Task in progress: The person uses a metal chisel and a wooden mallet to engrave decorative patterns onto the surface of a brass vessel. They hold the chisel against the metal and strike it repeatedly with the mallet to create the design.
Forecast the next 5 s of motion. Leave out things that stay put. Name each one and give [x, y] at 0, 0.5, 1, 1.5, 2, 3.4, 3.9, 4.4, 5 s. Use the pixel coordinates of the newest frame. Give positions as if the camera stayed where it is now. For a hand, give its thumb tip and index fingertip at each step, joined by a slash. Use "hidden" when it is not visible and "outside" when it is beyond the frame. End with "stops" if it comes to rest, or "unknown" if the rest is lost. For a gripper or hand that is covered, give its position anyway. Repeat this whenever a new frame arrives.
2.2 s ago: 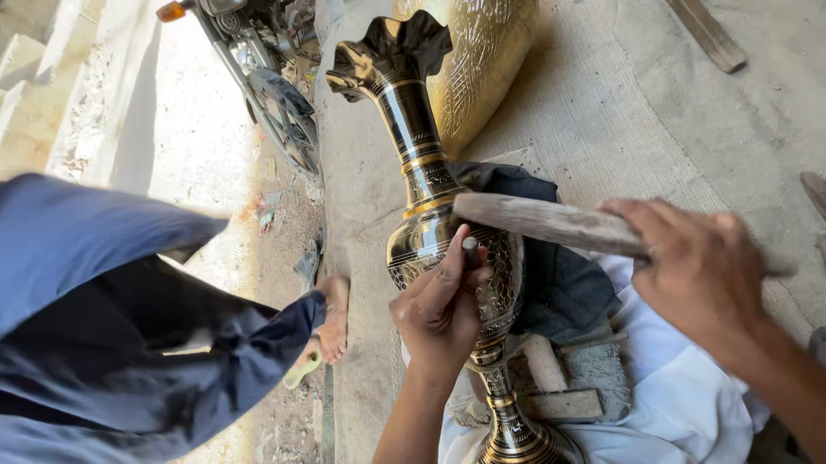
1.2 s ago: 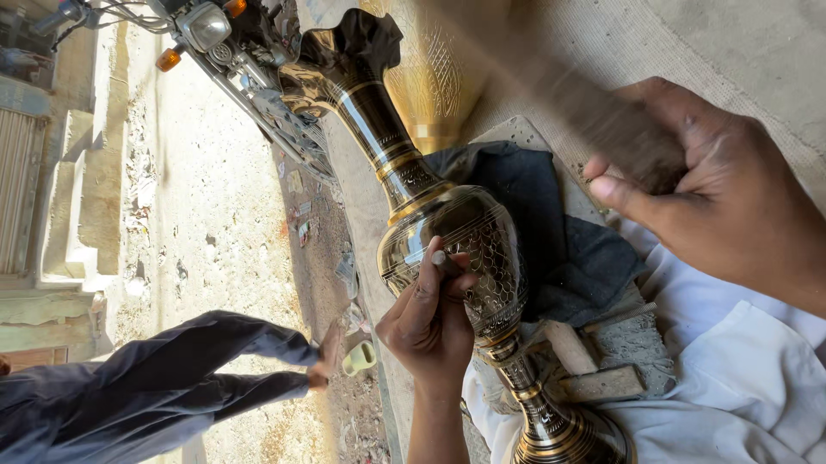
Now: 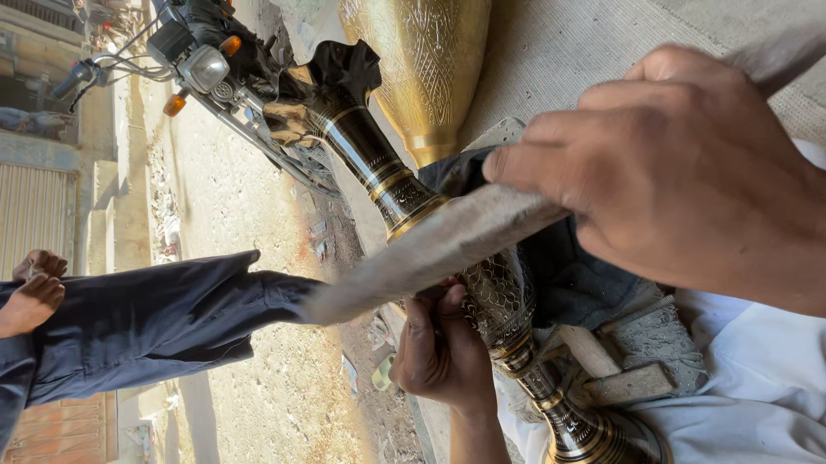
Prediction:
wooden mallet stick: [542, 206] [478, 219] [535, 224] [527, 227] [497, 224] [475, 177] [390, 150] [520, 209] [473, 219]
left hand: [437, 294]/[415, 280] [437, 296]/[414, 281] [432, 301]/[402, 296] [434, 299]/[406, 287] [437, 295]/[413, 283] [444, 290]/[403, 282] [442, 285]/[402, 277] [439, 286]/[400, 278] [440, 291]/[397, 289]
right hand: [564, 185]/[516, 175] [567, 218]/[501, 179] [561, 200]/[543, 190] [577, 217]/[512, 188] [550, 220]/[492, 189] [552, 200]/[486, 142] [540, 180]/[483, 157] [572, 187]/[515, 167] [576, 214]/[507, 172]

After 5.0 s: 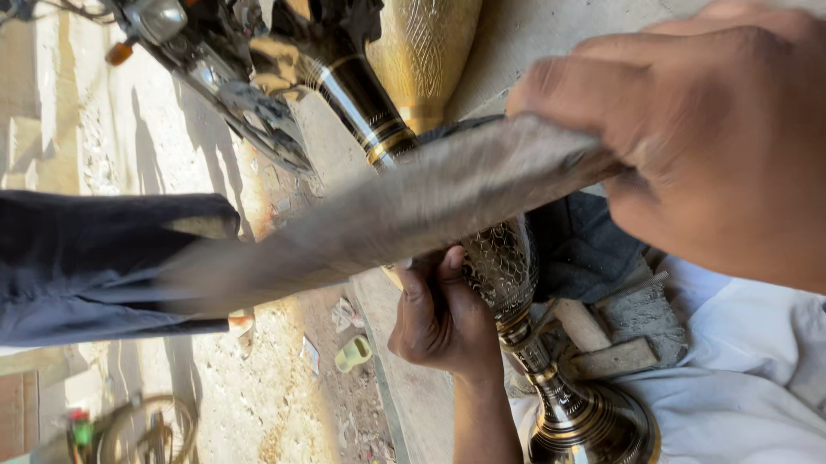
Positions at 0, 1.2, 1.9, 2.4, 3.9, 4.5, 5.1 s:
wooden mallet stick: [490, 174] [511, 189] [508, 207] [684, 167] outside [487, 44] [521, 75]
small metal chisel: [421, 263] hidden hidden [359, 269] [418, 184] stops
left hand: [436, 259]/[394, 252] [426, 255]/[393, 241] [437, 248]/[420, 230] [371, 273]/[343, 249] [426, 206]/[399, 162] [428, 204]/[407, 162] [422, 209]/[405, 163]
right hand: [604, 173]/[538, 119] [503, 176]/[511, 161] [557, 189]/[520, 160] [634, 233]/[680, 188] [554, 91]/[532, 63] [551, 95]/[519, 48] [590, 101]/[538, 76]

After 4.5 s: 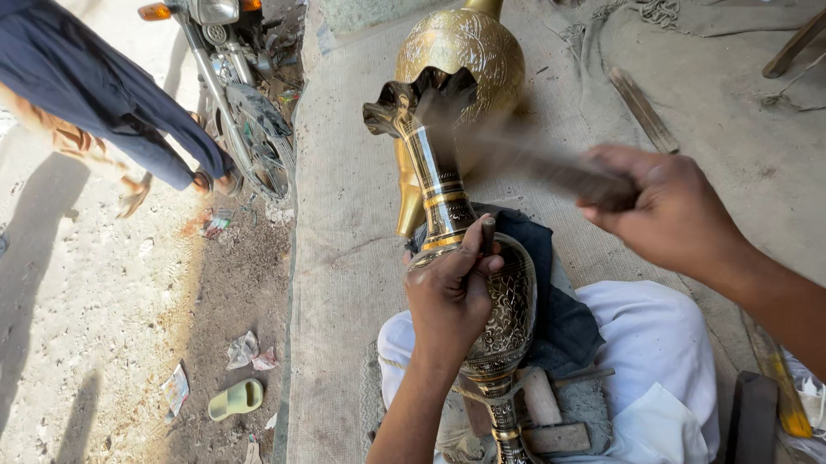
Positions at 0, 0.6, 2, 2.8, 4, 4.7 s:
wooden mallet stick: [555, 168] [567, 196] [591, 160] [594, 151] [579, 208] [574, 204]
left hand: [486, 257]/[491, 220] [481, 258]/[493, 220] [500, 243]/[504, 228] [495, 244]/[501, 208] [492, 250]/[489, 215] [486, 252]/[493, 217]
right hand: [587, 217]/[575, 179] [608, 231]/[578, 201] [621, 235]/[595, 205] [605, 223]/[591, 186] [629, 240]/[606, 197] [613, 231]/[595, 189]

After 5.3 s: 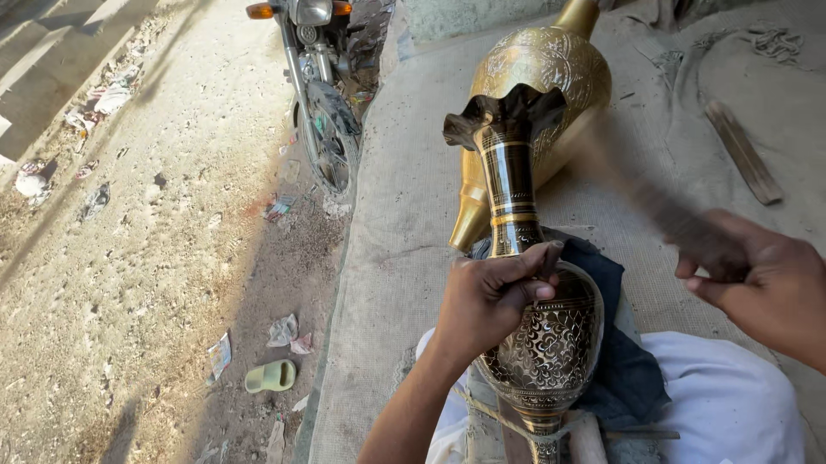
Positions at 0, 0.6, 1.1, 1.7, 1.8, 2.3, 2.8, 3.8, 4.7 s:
wooden mallet stick: [665, 209] [666, 202] [677, 181] [630, 249] [632, 230] [636, 263] [628, 258] [619, 198] [611, 204]
small metal chisel: [549, 262] [544, 267] [535, 273] [523, 276] [517, 273] [513, 277] [506, 276] [505, 278] [498, 276]
left hand: [548, 285]/[555, 248] [543, 286]/[552, 248] [536, 290]/[547, 256] [523, 295]/[533, 264] [522, 294]/[527, 260] [514, 294]/[522, 275] [509, 297]/[514, 268] [508, 297]/[516, 274] [506, 296]/[512, 275]
right hand: [711, 293]/[677, 252] [684, 280]/[671, 238] [678, 284]/[675, 256] [678, 288]/[659, 241] [681, 283]/[659, 233] [687, 291]/[662, 246] [679, 291]/[656, 250] [673, 286]/[653, 246] [667, 279]/[647, 245]

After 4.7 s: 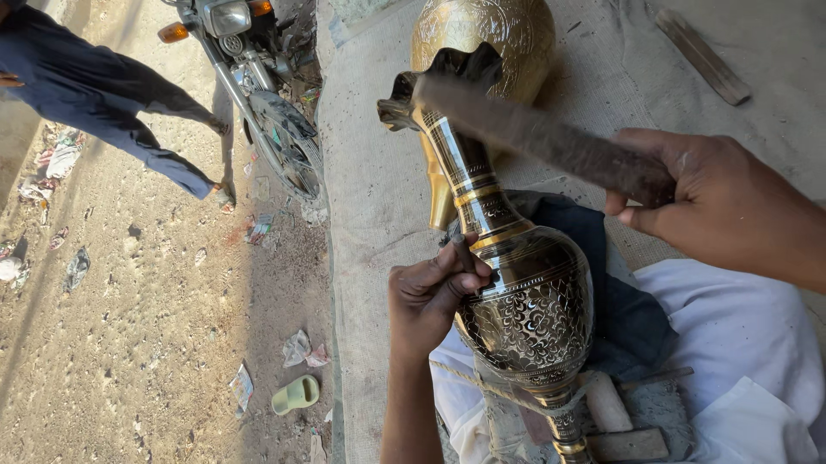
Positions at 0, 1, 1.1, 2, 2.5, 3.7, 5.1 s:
wooden mallet stick: [565, 148] [568, 195] [562, 184] [569, 192] [564, 193] [537, 157] [589, 211]
small metal chisel: [465, 255] [459, 258] [456, 261] [452, 261] [448, 262] [443, 263] [440, 271]
left hand: [478, 273]/[478, 251] [468, 278]/[469, 257] [467, 276]/[469, 273] [462, 277]/[465, 270] [461, 281]/[453, 262] [458, 277]/[460, 276] [450, 288]/[431, 266]
right hand: [638, 214]/[612, 182] [643, 208]/[605, 172] [636, 211]/[608, 178] [648, 207]/[607, 172] [642, 204]/[602, 167] [606, 196]/[576, 161] [685, 225]/[630, 186]

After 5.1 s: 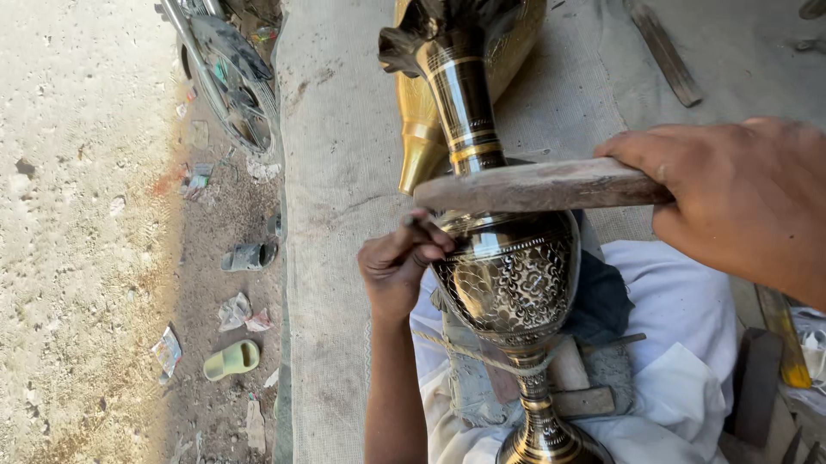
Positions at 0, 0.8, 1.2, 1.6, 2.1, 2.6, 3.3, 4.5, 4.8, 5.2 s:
wooden mallet stick: [581, 183] [584, 223] [677, 201] [620, 267] [719, 290] [615, 333] [636, 313] [684, 298] [637, 324] [632, 325]
small metal chisel: [427, 231] [381, 189] [388, 220] [576, 289] [574, 305] [560, 311] hidden [549, 298] [546, 302] [545, 306]
left hand: [435, 249]/[419, 225] [385, 191]/[368, 168] [403, 234]/[377, 200] [541, 310]/[594, 262] [529, 316]/[598, 289] [533, 320]/[594, 303] [510, 311]/[563, 286] [511, 308]/[564, 280] [512, 309]/[567, 281] [519, 311]/[565, 284]
right hand: [669, 202]/[624, 161] [569, 270]/[559, 255] [612, 277]/[632, 259] [618, 323]/[645, 289] [649, 331]/[676, 303] [636, 345]/[652, 333] [667, 327]/[684, 298] [673, 349]/[687, 318] [677, 357]/[677, 318] [670, 350]/[683, 307]

